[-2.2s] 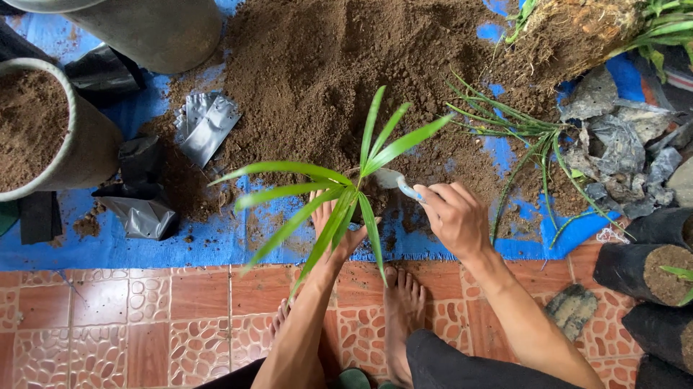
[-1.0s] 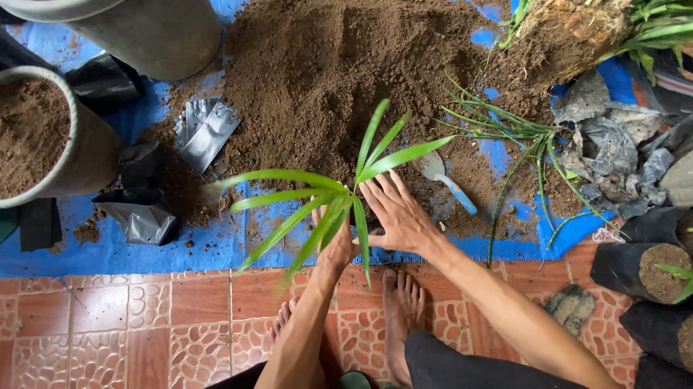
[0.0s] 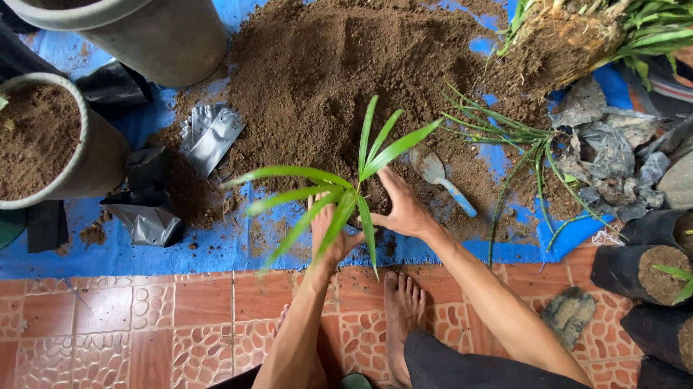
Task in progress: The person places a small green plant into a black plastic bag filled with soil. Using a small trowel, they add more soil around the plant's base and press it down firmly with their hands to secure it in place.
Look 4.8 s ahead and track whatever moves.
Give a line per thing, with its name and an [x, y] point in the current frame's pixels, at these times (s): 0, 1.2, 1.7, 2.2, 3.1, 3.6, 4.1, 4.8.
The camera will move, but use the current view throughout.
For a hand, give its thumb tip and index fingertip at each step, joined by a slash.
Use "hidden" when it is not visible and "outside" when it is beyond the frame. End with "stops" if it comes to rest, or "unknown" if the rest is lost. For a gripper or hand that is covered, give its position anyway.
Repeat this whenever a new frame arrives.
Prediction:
small green long-leaved plant: [356, 188] [353, 186] [356, 184] [357, 181] [356, 180] [359, 171] [364, 180] [380, 184]
left hand: [385, 226]/[342, 189] [381, 220]/[357, 197] [333, 218]/[335, 196] [333, 204]/[318, 199] [345, 206]/[348, 221] [331, 191]/[334, 205] [332, 209]/[335, 207] [341, 202]/[331, 210]
right hand: [362, 218]/[375, 164] [358, 225]/[375, 169] [389, 185]/[403, 204] [406, 200]/[420, 198] [393, 189]/[408, 194] [397, 192]/[411, 202] [388, 190]/[406, 199] [394, 191]/[406, 203]

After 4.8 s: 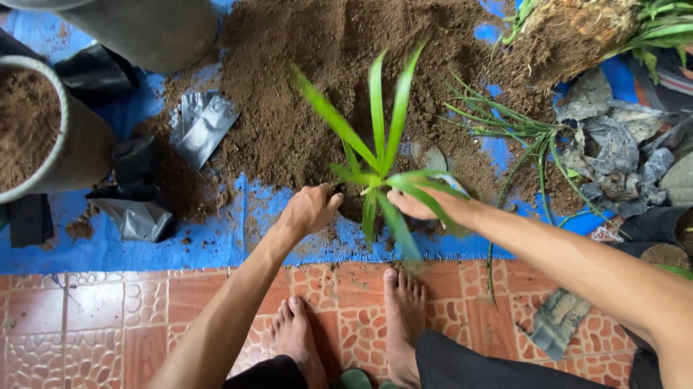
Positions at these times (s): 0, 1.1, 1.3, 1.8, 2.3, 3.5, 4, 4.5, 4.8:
small green long-leaved plant: [380, 179] [378, 169] [377, 170] [404, 170] [379, 172] [384, 180] [388, 187] stops
left hand: [340, 198]/[330, 206] [343, 203]/[333, 217] [340, 201]/[335, 216] [340, 194]/[332, 209] [338, 203]/[336, 221] [335, 199]/[328, 212] [353, 219]/[351, 206] [354, 212]/[350, 204] [352, 205]/[350, 201]
right hand: [394, 185]/[406, 199] [395, 189]/[414, 195] [395, 190]/[408, 199] [398, 183]/[406, 197] [407, 190]/[420, 182] [391, 202]/[399, 211] [394, 203]/[405, 210] stops

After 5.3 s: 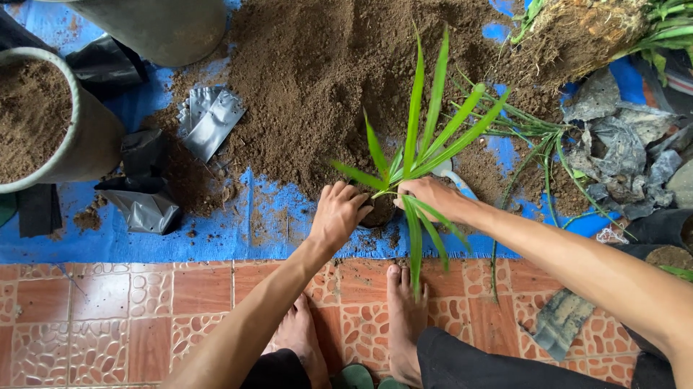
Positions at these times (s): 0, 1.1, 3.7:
small green long-leaved plant: [395, 187] [396, 190] [371, 201]
soil-filled black plastic bag: [378, 209] [378, 211] [362, 201]
left hand: [371, 209]/[365, 197] [365, 237]/[366, 209] [338, 184]/[331, 204]

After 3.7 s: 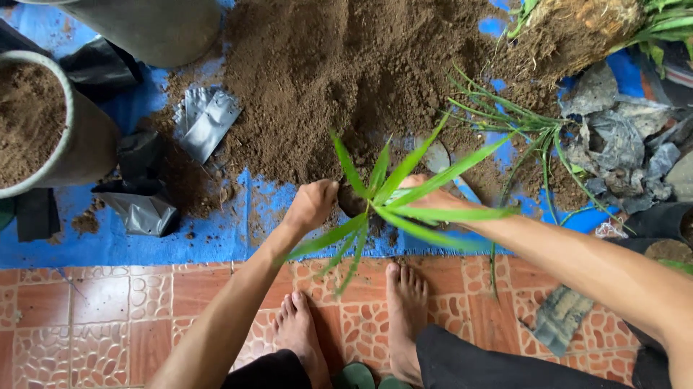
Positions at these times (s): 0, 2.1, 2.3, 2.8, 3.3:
small green long-leaved plant: [370, 202] [360, 188] [358, 216] stops
left hand: [337, 186]/[331, 205] [339, 195]/[341, 196] [344, 209]/[335, 205] [356, 207]/[356, 200] [362, 199]/[366, 192]
right hand: [397, 197]/[400, 205] [398, 200]/[399, 212] [390, 203]/[400, 212] [378, 212]/[379, 206] [385, 205]/[378, 201]

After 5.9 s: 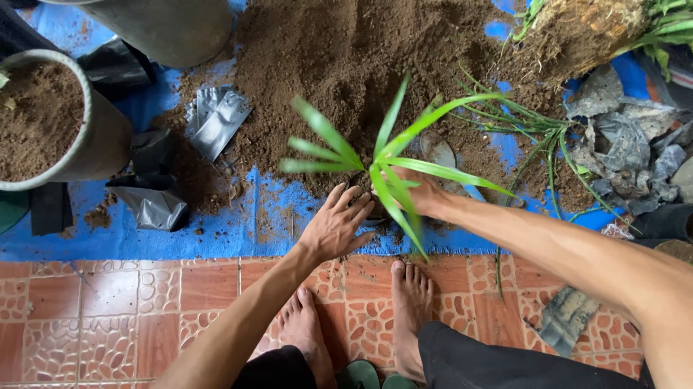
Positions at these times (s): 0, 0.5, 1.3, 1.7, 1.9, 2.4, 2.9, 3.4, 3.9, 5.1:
small trowel with blue handle: [452, 168] [452, 168] [454, 171] [453, 170] [455, 166] [405, 165] [429, 166] [447, 198] [433, 203] [436, 170]
small green long-leaved plant: [372, 166] [374, 169] [357, 186] [357, 189] [355, 188] [355, 192] [361, 190] [361, 189] [358, 189] [354, 190]
left hand: [375, 232]/[370, 202] [370, 239]/[369, 205] [362, 244]/[366, 220] [365, 246]/[363, 218] [357, 244]/[360, 217] [354, 249]/[358, 210] [356, 243]/[355, 199] [356, 232]/[354, 190] [356, 253]/[356, 203] [354, 252]/[364, 212]
right hand: [393, 160]/[390, 161] [382, 196]/[389, 194] [457, 189]/[467, 178] [467, 190]/[471, 179] [469, 170]/[476, 170] [416, 171]/[421, 172] [441, 172]/[445, 173] [463, 197]/[467, 194] [436, 204]/[441, 213] [391, 246]/[389, 218]

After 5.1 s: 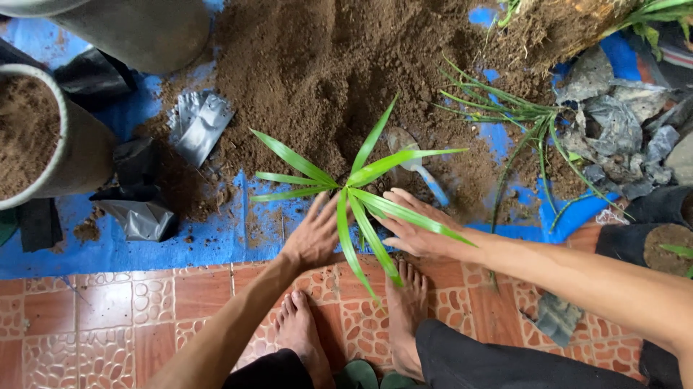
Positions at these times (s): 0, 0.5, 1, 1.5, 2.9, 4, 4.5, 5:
left hand: [347, 250]/[356, 209] [351, 243]/[357, 206] [347, 237]/[353, 197] [354, 212]/[347, 176] [355, 219]/[353, 185] [347, 206]/[346, 199] [334, 193]/[342, 193] [336, 195]/[345, 196]
right hand: [382, 242]/[380, 214] [380, 237]/[373, 211] [378, 194]/[375, 191] [376, 190]/[374, 189] [375, 192]/[374, 189] [372, 191]/[375, 193] [379, 183]/[375, 180] [379, 197]/[370, 190]

